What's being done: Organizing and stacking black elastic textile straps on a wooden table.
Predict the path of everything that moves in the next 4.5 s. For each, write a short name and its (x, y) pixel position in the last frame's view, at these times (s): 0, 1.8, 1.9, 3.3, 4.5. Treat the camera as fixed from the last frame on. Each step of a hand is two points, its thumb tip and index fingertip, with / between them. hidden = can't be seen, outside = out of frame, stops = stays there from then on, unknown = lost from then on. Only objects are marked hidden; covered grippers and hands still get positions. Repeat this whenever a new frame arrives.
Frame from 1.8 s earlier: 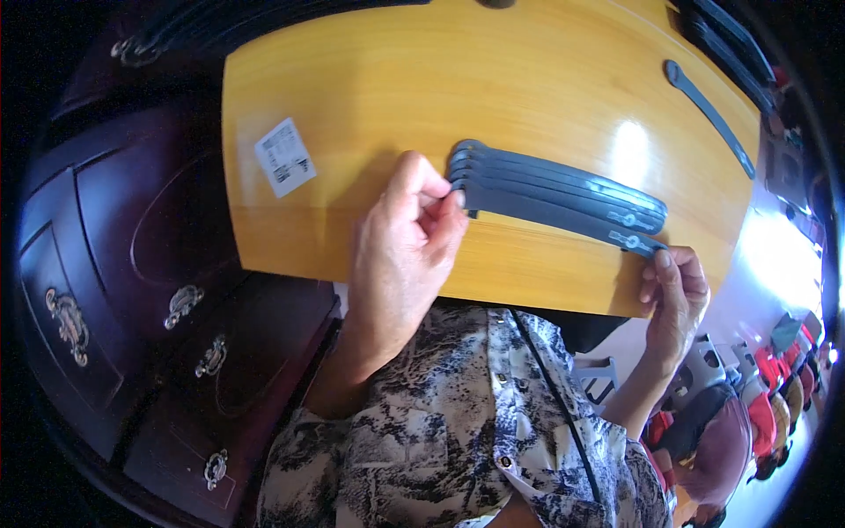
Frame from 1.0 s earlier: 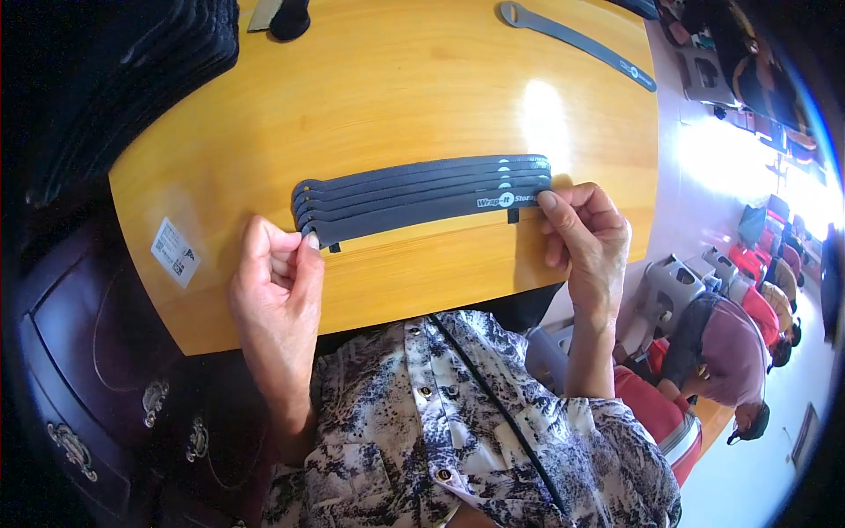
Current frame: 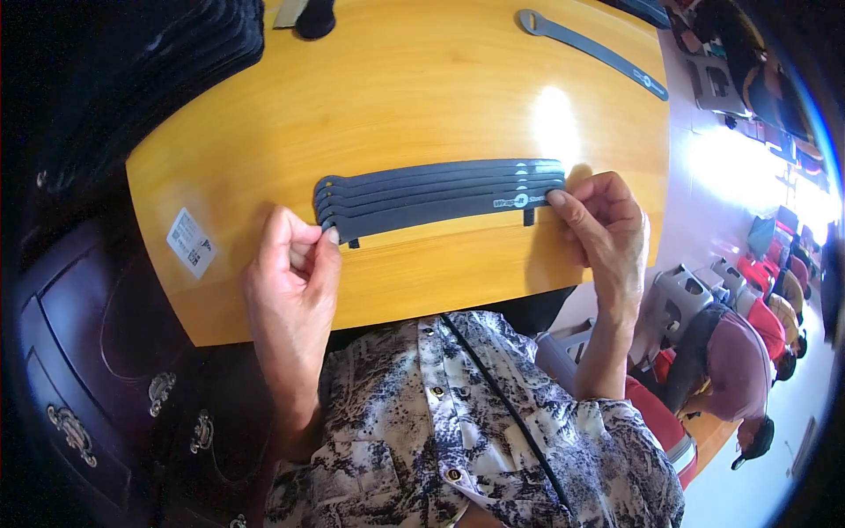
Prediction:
black hook-and-loop strap: (598, 51) (585, 62) (593, 70) (447, 233) (445, 229)
left hand: (331, 234)/(313, 248) (365, 210)/(359, 213) (361, 213)/(356, 214) (343, 243)/(332, 235) (348, 239)/(325, 231)
right hand: (556, 192)/(571, 201) (597, 82)/(606, 74) (597, 89)/(606, 84) (562, 239)/(563, 236) (580, 223)/(575, 219)

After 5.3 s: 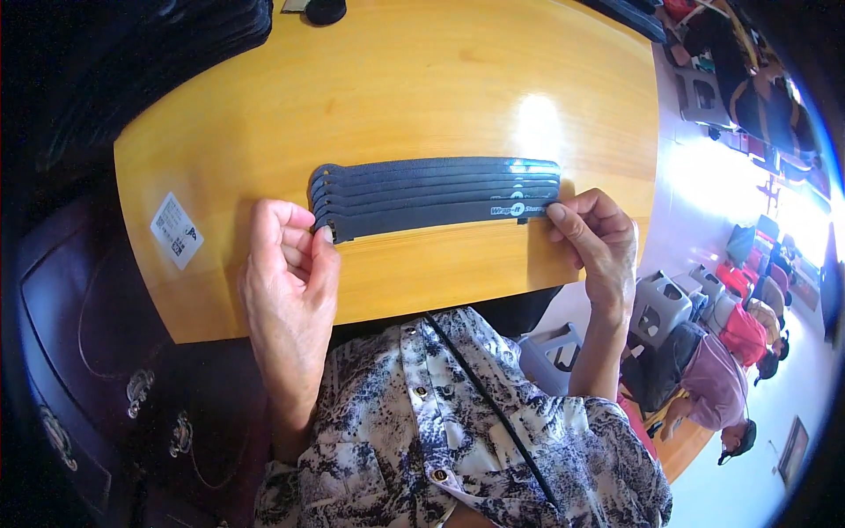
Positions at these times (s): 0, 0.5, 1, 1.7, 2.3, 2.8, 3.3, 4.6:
black hook-and-loop strap: (326, 8) (326, 8) (326, 8) (326, 8) (326, 8) (326, 8) outside (457, 93)

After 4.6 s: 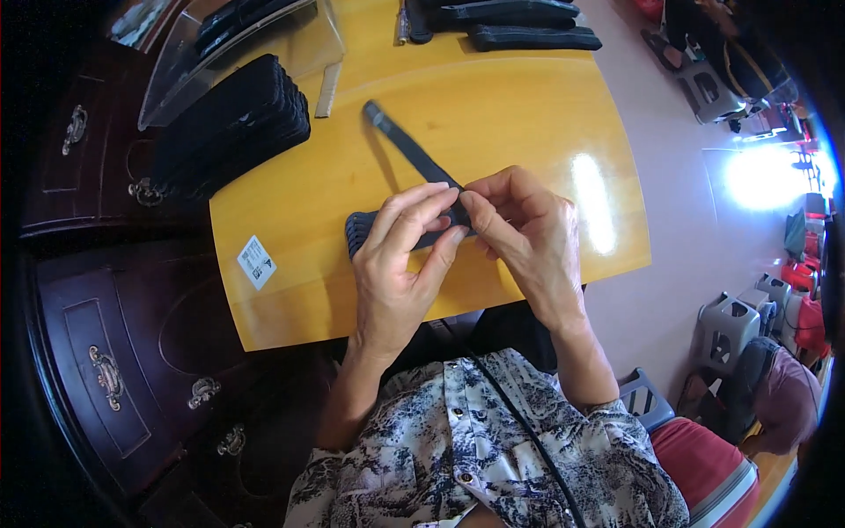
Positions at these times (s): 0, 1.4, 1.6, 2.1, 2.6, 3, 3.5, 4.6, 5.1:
black hook-and-loop strap: (415, 153) (396, 162) (393, 164) (407, 157) (404, 161) (409, 149) (440, 161) (496, 154) (611, 101)
black hook-and-loop strap: hidden hidden hidden hidden hidden hidden hidden (485, 174) (521, 201)
left hand: (454, 228)/(450, 193) (399, 237)/(399, 222) (403, 239)/(399, 224) (414, 237)/(406, 220) (403, 224)/(401, 218) (408, 214)/(404, 208) (395, 197)/(392, 189) (482, 206)/(473, 209) (430, 288)/(430, 294)
right hand: (472, 198)/(476, 205) (416, 231)/(423, 213) (412, 229)/(425, 215) (414, 225)/(430, 212) (425, 220)/(423, 212) (432, 213)/(428, 204) (451, 176)/(445, 160) (539, 110)/(524, 119) (686, 51)/(678, 54)

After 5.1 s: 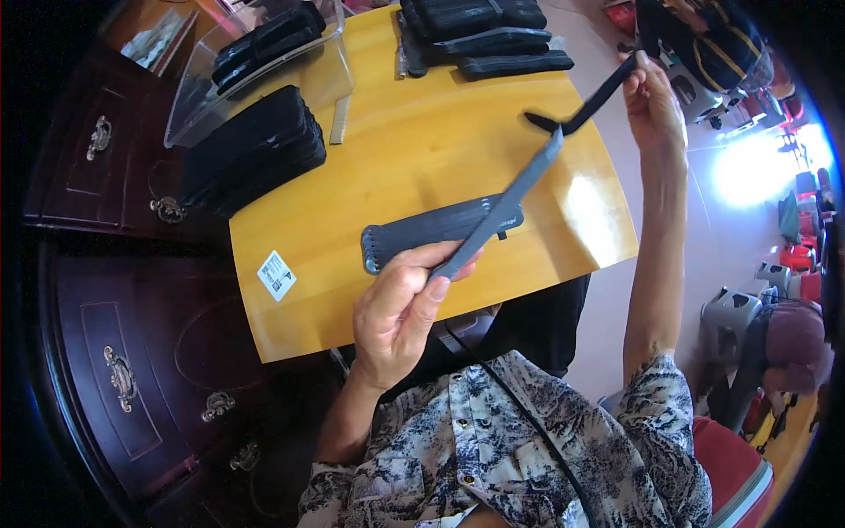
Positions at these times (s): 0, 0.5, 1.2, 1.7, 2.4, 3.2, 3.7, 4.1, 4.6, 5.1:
black hook-and-loop strap: (584, 114) (627, 109) (587, 171) (593, 222) (584, 220) (593, 230) (595, 228) (590, 226) (583, 226) (584, 229)
black hook-and-loop strap: (508, 202) (377, 161) (366, 156) (358, 160) stops
left hand: (437, 275)/(437, 283) (332, 198)/(334, 208) (346, 211)/(340, 200) (572, 292)/(569, 269) (569, 285)/(562, 276) (584, 290)/(569, 280) (584, 299)/(577, 283) (582, 298)/(575, 275) (564, 283)/(558, 269) (537, 276)/(536, 267)
right hand: (645, 56)/(638, 61) (704, 115)/(695, 105) (595, 223)/(601, 213) (567, 282)/(584, 277) (587, 291)/(586, 283) (603, 284)/(599, 286) (603, 278)/(604, 281) (592, 280)/(600, 281) (575, 277)/(579, 276) (546, 270)/(552, 276)

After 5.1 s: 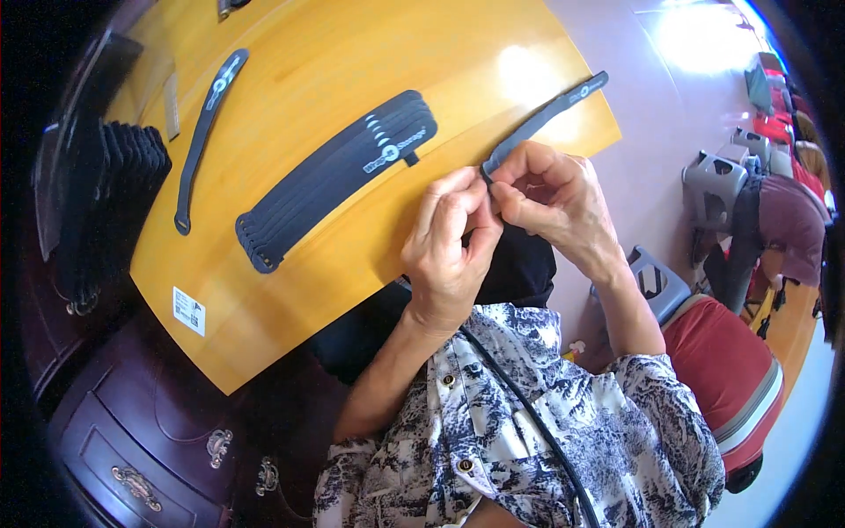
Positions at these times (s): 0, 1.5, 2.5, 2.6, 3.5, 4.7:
black hook-and-loop strap: (541, 119) (547, 90) outside outside (662, 90) (389, 281)
black hook-and-loop strap: hidden hidden (500, 5) (503, 9) (365, 36) (366, 28)
left hand: (487, 198)/(482, 190) (550, 175)/(536, 178) (429, 31)/(413, 38) (429, 33)/(409, 39) (289, 93)/(267, 107) (330, 296)/(317, 280)
right hand: (498, 189)/(508, 193) (575, 158)/(535, 133) outside outside (751, 77)/(720, 53) (436, 303)/(440, 282)

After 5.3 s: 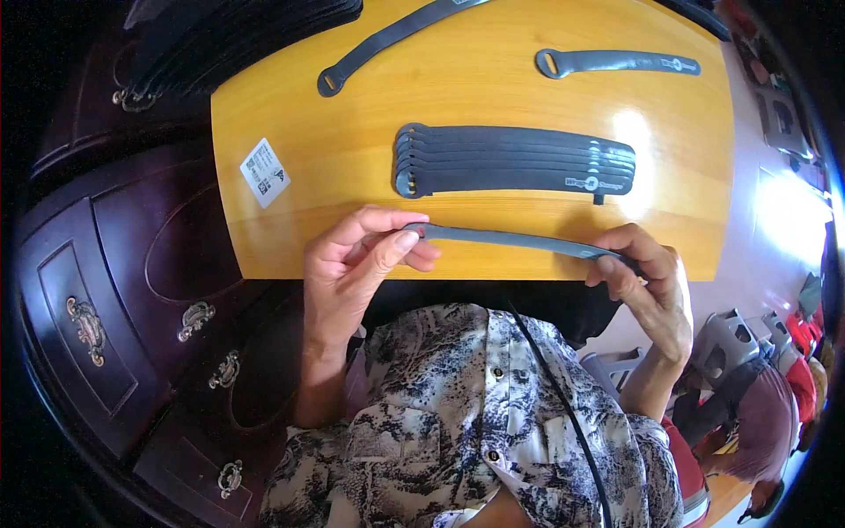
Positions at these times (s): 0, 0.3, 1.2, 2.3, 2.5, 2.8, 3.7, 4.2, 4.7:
black hook-and-loop strap: (528, 240) (525, 224) (524, 203) (524, 199) (523, 198) (528, 195) (525, 193) (526, 191) (525, 186)
left hand: (411, 236)/(418, 220) (405, 220)/(403, 203) (409, 201)/(398, 204) (414, 198)/(397, 191) (410, 198)/(393, 194) (409, 195)/(394, 195) (407, 198)/(391, 198) (406, 194)/(391, 194) (406, 187)/(394, 189)
right hand: (599, 263)/(594, 255) (630, 245)/(626, 240) (648, 220)/(652, 230) (643, 217)/(646, 229) (636, 214)/(639, 224) (631, 209)/(637, 222) (628, 204)/(634, 218) (628, 197)/(640, 207) (638, 193)/(647, 200)

